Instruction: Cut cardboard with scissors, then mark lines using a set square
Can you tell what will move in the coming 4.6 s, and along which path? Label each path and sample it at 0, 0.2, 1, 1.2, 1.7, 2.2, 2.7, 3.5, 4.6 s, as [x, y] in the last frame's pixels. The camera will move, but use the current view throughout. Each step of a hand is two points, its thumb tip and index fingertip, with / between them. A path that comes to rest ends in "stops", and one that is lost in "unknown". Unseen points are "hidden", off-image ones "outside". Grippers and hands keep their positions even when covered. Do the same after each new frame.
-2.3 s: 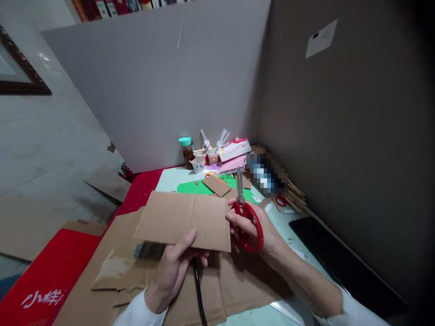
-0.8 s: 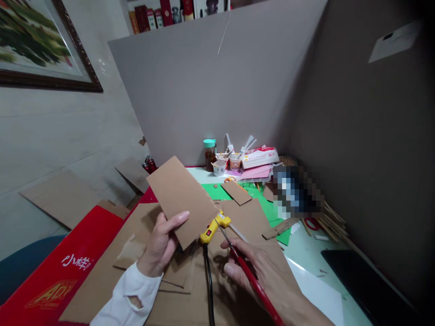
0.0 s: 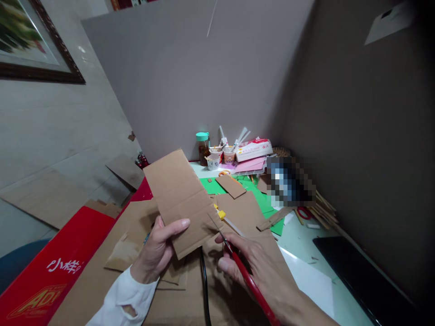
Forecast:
rectangular brown cardboard piece: [181, 201] [180, 201] [179, 201] [183, 203] [187, 208] [189, 212] [190, 214] [188, 220] [192, 223]
red-handled scissors: [235, 255] [234, 255] [235, 251] [237, 251] [238, 252] [241, 253] [243, 252] [243, 254] [243, 250]
left hand: [190, 219]/[186, 198] [190, 219]/[185, 199] [187, 216]/[182, 207] [190, 220]/[185, 205] [199, 221]/[189, 204] [203, 223]/[193, 211] [205, 227]/[195, 213] [196, 216]/[187, 204] [199, 216]/[191, 206]
right hand: [216, 261]/[213, 246] [215, 262]/[214, 246] [217, 255]/[217, 242] [217, 256]/[217, 241] [220, 250]/[227, 260] [218, 249]/[234, 264] [224, 243]/[241, 266] [219, 250]/[234, 264] [228, 263]/[230, 257]

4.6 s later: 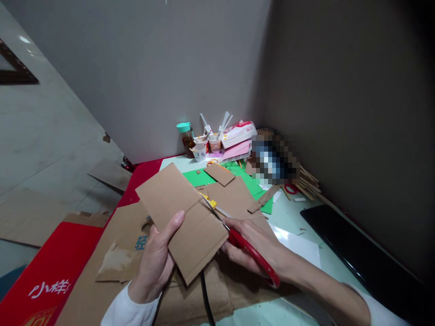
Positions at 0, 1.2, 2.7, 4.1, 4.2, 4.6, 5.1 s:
rectangular brown cardboard piece: [181, 220] [181, 226] [188, 238] [180, 249] [183, 251] [187, 253] [186, 249]
red-handled scissors: [235, 236] [237, 238] [236, 237] [228, 246] [232, 246] [234, 245] [229, 245]
left hand: [185, 212]/[178, 202] [187, 220]/[174, 205] [194, 232]/[189, 220] [178, 232]/[168, 216] [179, 234]/[170, 217] [183, 240]/[182, 229] [183, 235]/[181, 229]
right hand: [220, 252]/[222, 246] [224, 257]/[219, 242] [221, 272]/[210, 234] [226, 269]/[212, 254] [226, 269]/[213, 252] [225, 260]/[222, 256] [219, 262]/[218, 258]

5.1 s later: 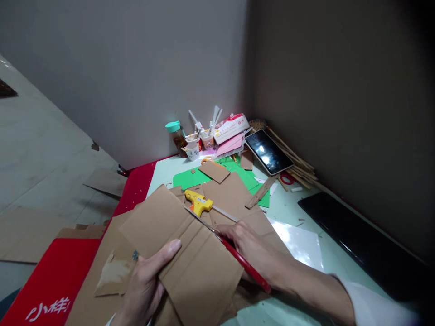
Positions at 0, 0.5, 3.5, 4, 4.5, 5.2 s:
rectangular brown cardboard piece: [182, 255] [191, 261] [208, 274] [179, 258] [186, 261] [188, 265]
red-handled scissors: [227, 245] [231, 241] [229, 233] [232, 229] [218, 252] [221, 251]
left hand: [178, 242]/[177, 235] [184, 247]/[185, 230] [192, 258]/[187, 233] [165, 232]/[167, 228] [173, 231]/[164, 218] [177, 234]/[163, 217]
right hand: [218, 265]/[216, 260] [214, 245]/[214, 242] [214, 235]/[219, 233] [212, 246]/[217, 219] [198, 272]/[193, 231] [202, 269]/[199, 228]

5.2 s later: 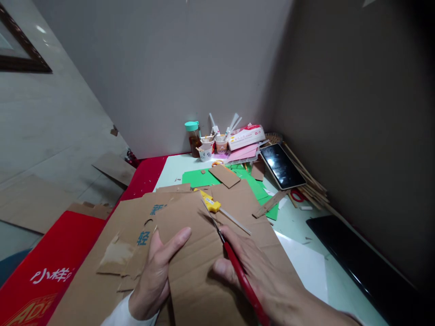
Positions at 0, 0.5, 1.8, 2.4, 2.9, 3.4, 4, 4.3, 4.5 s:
rectangular brown cardboard piece: [194, 258] [195, 263] [216, 274] [201, 263] [209, 272] [200, 284] [202, 289] [198, 290] [200, 285]
red-handled scissors: [230, 251] hidden [240, 232] [234, 254] [247, 254] [239, 263] [232, 271] [242, 271] [243, 264]
left hand: [190, 226]/[172, 209] [191, 227]/[175, 211] [212, 245]/[195, 218] [195, 234]/[184, 215] [176, 230]/[176, 217] [174, 239]/[177, 218] [185, 245]/[189, 222] [181, 237]/[183, 221] [178, 231]/[178, 216]

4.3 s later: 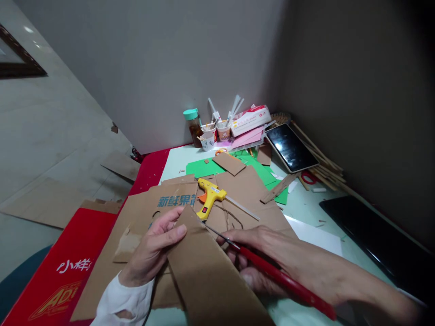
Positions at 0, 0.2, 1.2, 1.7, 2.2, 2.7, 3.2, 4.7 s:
rectangular brown cardboard piece: [207, 276] [209, 272] [224, 193] [163, 190] [166, 192] [168, 192] [169, 192] [178, 199]
red-handled scissors: [251, 257] [251, 251] [276, 192] [248, 233] [242, 239] [242, 235] [239, 230] [239, 230]
left hand: [186, 227]/[188, 211] [183, 221]/[182, 206] [212, 231]/[204, 207] [188, 210]/[189, 209] [196, 214]/[196, 206] [197, 214]/[191, 196] [195, 212]/[196, 209] [203, 218]/[205, 226]
right hand: [241, 279]/[220, 264] [237, 254]/[220, 229] [248, 200]/[255, 180] [223, 244]/[226, 227] [217, 249]/[216, 227] [220, 238]/[219, 222] [218, 228]/[227, 234] [217, 229]/[233, 236]

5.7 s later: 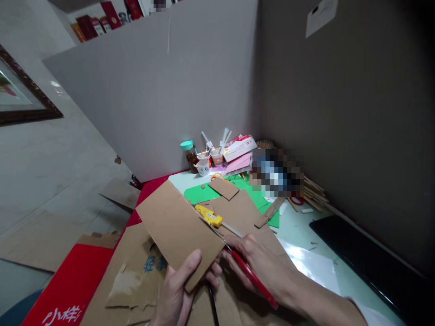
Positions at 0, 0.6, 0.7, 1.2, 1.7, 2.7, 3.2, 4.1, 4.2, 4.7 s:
rectangular brown cardboard piece: [178, 230] [179, 252] [179, 252] [170, 249] [183, 254] [185, 255] [196, 259] [202, 261] [211, 268] [211, 272]
red-handled scissors: [237, 258] [242, 261] [241, 261] [242, 247] [239, 278] [241, 273] [239, 262] [240, 254] [240, 252] [244, 231]
left hand: [197, 248]/[201, 249] [185, 249]/[181, 237] [188, 252]/[183, 238] [173, 250]/[164, 231] [184, 254]/[175, 232] [191, 250]/[182, 230] [202, 260]/[198, 234] [206, 264]/[209, 238] [214, 272]/[211, 238] [211, 270]/[212, 246]
right hand: [227, 259]/[226, 269] [232, 259]/[237, 273] [233, 266]/[237, 281] [221, 257]/[229, 249] [210, 311]/[202, 264] [216, 268]/[243, 302] [214, 265]/[216, 268] unknown

